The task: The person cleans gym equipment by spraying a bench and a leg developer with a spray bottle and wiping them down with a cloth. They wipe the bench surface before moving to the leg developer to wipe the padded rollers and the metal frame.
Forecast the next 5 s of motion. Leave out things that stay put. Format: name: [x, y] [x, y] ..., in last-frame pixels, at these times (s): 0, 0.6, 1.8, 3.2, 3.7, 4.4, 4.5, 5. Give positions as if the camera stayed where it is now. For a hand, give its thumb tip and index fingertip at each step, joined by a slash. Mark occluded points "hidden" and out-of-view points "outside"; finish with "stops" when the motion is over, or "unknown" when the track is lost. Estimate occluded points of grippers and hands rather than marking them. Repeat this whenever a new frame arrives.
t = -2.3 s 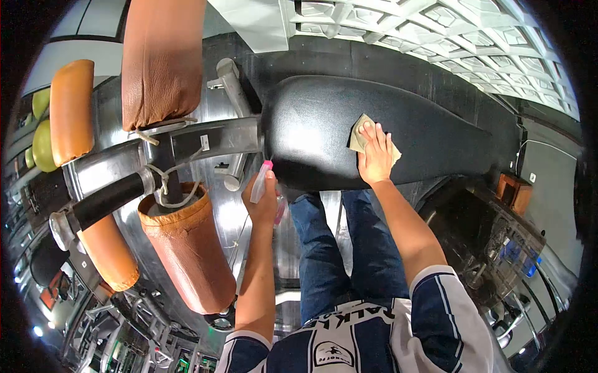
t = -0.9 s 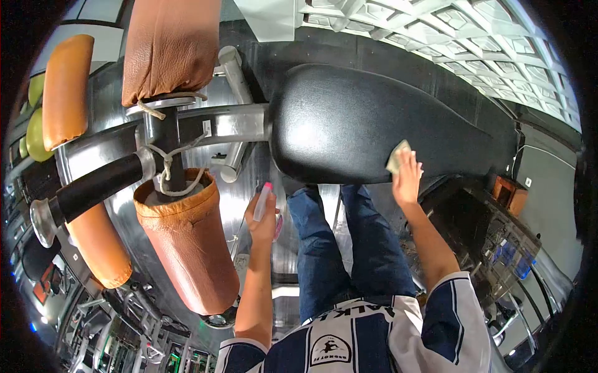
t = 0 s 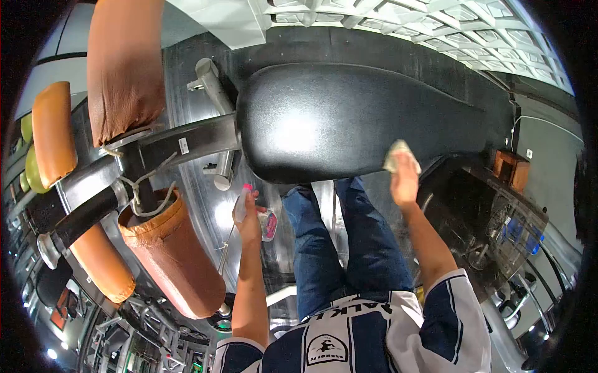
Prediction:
beige cleaning cloth: [400, 157] [293, 153] [253, 128] [403, 113] [434, 95] [262, 104] stops
clear spray bottle with pink nozzle: [257, 214] [267, 221] [264, 236] [369, 162] [366, 164] [265, 228] [256, 227] [229, 214]
left hand: [246, 191]/[249, 185] [246, 196]/[248, 192] [257, 219]/[259, 210] [384, 155]/[360, 132] [380, 154]/[356, 131] [258, 211]/[263, 208] [240, 213]/[244, 208] [196, 204]/[202, 199]
right hand: [392, 168]/[390, 150] [280, 184]/[262, 172] [249, 178]/[248, 167] [394, 117]/[391, 104] [424, 98]/[425, 81] [244, 126]/[227, 115] stops

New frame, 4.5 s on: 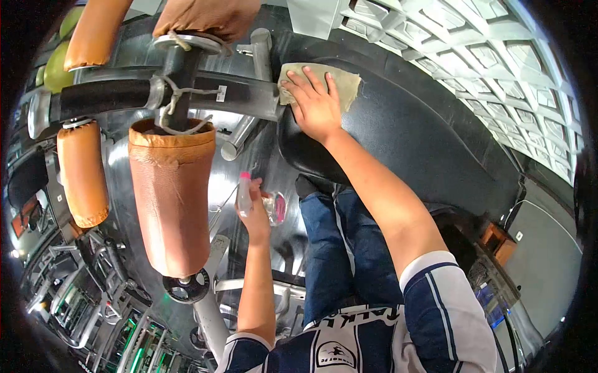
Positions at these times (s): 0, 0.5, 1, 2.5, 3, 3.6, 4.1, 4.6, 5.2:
beige cleaning cloth: [320, 87] [321, 85] [324, 84] [236, 106] [252, 88] [269, 81] [282, 76] [269, 73] [286, 99]
clear spray bottle with pink nozzle: [263, 201] [242, 178] [247, 160] [318, 174] stops
left hand: [254, 181]/[258, 178] [213, 153]/[220, 152] [213, 130]/[216, 130] [305, 140]/[311, 135] stops
right hand: [295, 100]/[286, 82] [295, 100]/[286, 83] [297, 106]/[287, 83] [245, 104]/[226, 109] [241, 117]/[235, 117] [237, 61]/[227, 55] [268, 105]/[269, 104] [245, 56]/[236, 59] [249, 86]/[249, 80]

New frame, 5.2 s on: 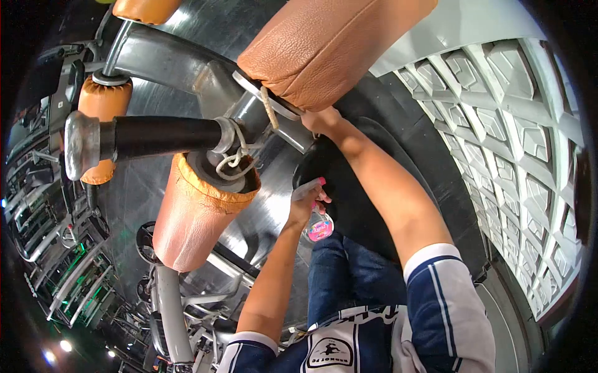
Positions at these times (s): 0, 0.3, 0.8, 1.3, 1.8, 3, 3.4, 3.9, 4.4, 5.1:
beige cleaning cloth: [318, 132] [312, 134] [299, 136] [296, 183] [294, 230] [351, 329] [312, 319] [162, 242] [168, 208] [190, 253]
clear spray bottle with pink nozzle: [316, 214] [316, 214] [314, 215] [311, 226] [267, 291] [188, 329] [185, 326] [190, 324] [189, 304] [186, 296]
left hand: [318, 182]/[325, 181] [317, 182]/[324, 180] [316, 184]/[324, 183] [313, 199]/[321, 192] [269, 294]/[271, 295] [187, 328]/[192, 327] [182, 324]/[190, 321] [178, 311]/[184, 301] [173, 288]/[171, 262] [160, 276]/[172, 256]
right hand: [291, 105]/[293, 96] [260, 105]/[257, 90] [301, 127]/[298, 122] [269, 136]/[263, 128] [286, 208]/[285, 211] [350, 329]/[353, 314] [309, 324]/[312, 298] [161, 263]/[150, 253] [180, 230]/[158, 220] [209, 262]/[188, 257]

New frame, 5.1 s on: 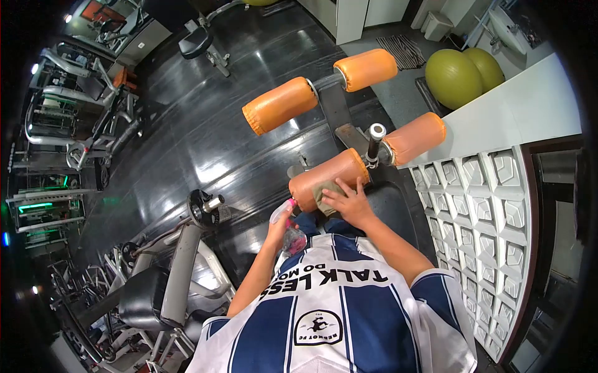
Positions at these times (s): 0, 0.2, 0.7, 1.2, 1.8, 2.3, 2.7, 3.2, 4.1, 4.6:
beige cleaning cloth: [328, 196] [337, 179] [291, 181] [304, 243] [370, 164] [333, 176] [332, 168] [322, 206] [315, 183] [348, 142]
clear spray bottle with pink nozzle: [289, 228] [284, 231] [278, 239] [271, 233] [295, 214] [294, 221] [294, 225] [287, 222] stops
left hand: [289, 204]/[295, 200] [284, 207]/[288, 201] [266, 215]/[271, 211] [263, 214]/[264, 208] [304, 207]/[297, 196] [302, 212]/[299, 205] [291, 195]/[293, 191] [274, 190]/[281, 187] [281, 194]/[288, 192] [295, 207]/[294, 198]
right hand: [336, 204]/[326, 197] [345, 177]/[338, 167] [289, 213]/[288, 210] [305, 233]/[309, 230] [375, 158]/[372, 152] [333, 195]/[323, 172] [332, 186]/[321, 167] [324, 216]/[316, 203] [297, 196]/[295, 184] [357, 140]/[346, 139]

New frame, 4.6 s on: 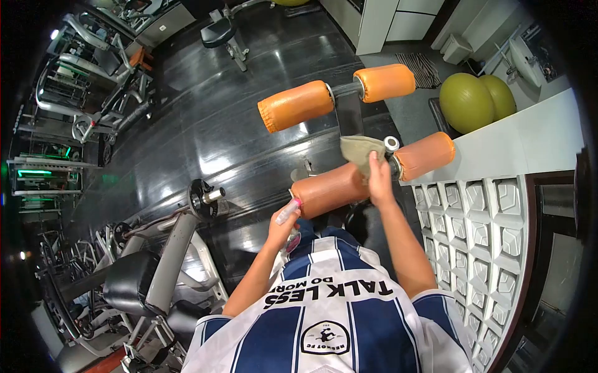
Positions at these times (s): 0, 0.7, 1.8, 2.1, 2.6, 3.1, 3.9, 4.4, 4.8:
beige cleaning cloth: [361, 151] [309, 176] [342, 168] [339, 135] [344, 194] [338, 184] [373, 184] [287, 201] [344, 164]
clear spray bottle with pink nozzle: [290, 224] [271, 219] [292, 228] [289, 235] [294, 230] [294, 231] [305, 230] [302, 226] [299, 222]
left hand: [298, 209]/[299, 200] [279, 203]/[282, 191] [300, 222]/[296, 210] [299, 230]/[294, 216] [305, 226]/[299, 210] [305, 222]/[298, 205] [316, 228]/[312, 217] [315, 228]/[311, 219] [309, 218]/[308, 207]
right hand: [371, 150]/[359, 148] [320, 175]/[314, 175] [326, 177]/[325, 165] [343, 138]/[343, 139] [339, 208]/[330, 195] [320, 196]/[318, 178] [381, 178]/[371, 177] [283, 209]/[286, 199] [355, 159]/[345, 163]

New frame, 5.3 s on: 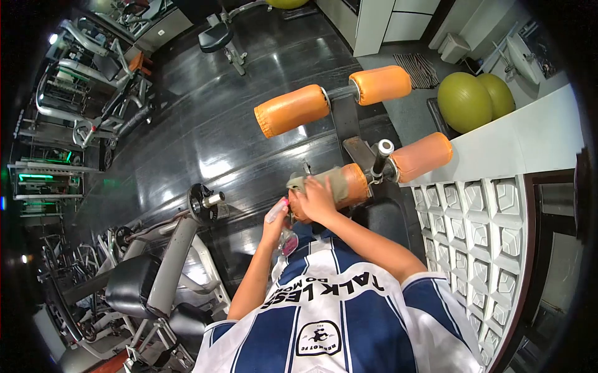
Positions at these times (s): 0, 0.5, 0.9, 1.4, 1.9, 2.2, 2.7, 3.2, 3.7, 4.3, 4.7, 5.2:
beige cleaning cloth: [322, 184] [349, 166] [334, 187] [361, 172] [346, 193] [291, 187] [374, 153] [369, 141] [382, 170] [382, 171] [389, 174] [393, 166]
clear spray bottle with pink nozzle: [283, 227] [295, 226] [284, 222] [288, 228] [275, 216] [264, 236] [297, 230] [299, 238] [307, 229] [313, 236] [313, 225] [313, 230]
left hand: [287, 205]/[287, 198] [307, 224]/[303, 221] [285, 199]/[288, 194] [298, 224]/[297, 213] [282, 195]/[284, 186] [259, 212]/[262, 205] [307, 218]/[309, 211] [311, 232]/[312, 226] [320, 224]/[320, 217] [325, 234]/[323, 227] [325, 221]/[325, 212] [325, 227]/[325, 216]
right hand: [298, 191]/[304, 181] [362, 154]/[348, 158] [318, 195]/[324, 180] [375, 163]/[360, 163] [324, 200]/[327, 187] [298, 182]/[293, 186] [364, 167]/[368, 148] [372, 127]/[369, 137] [382, 172]/[389, 155] [374, 164]/[370, 148] [382, 178]/[389, 172] [384, 176]/[388, 151]

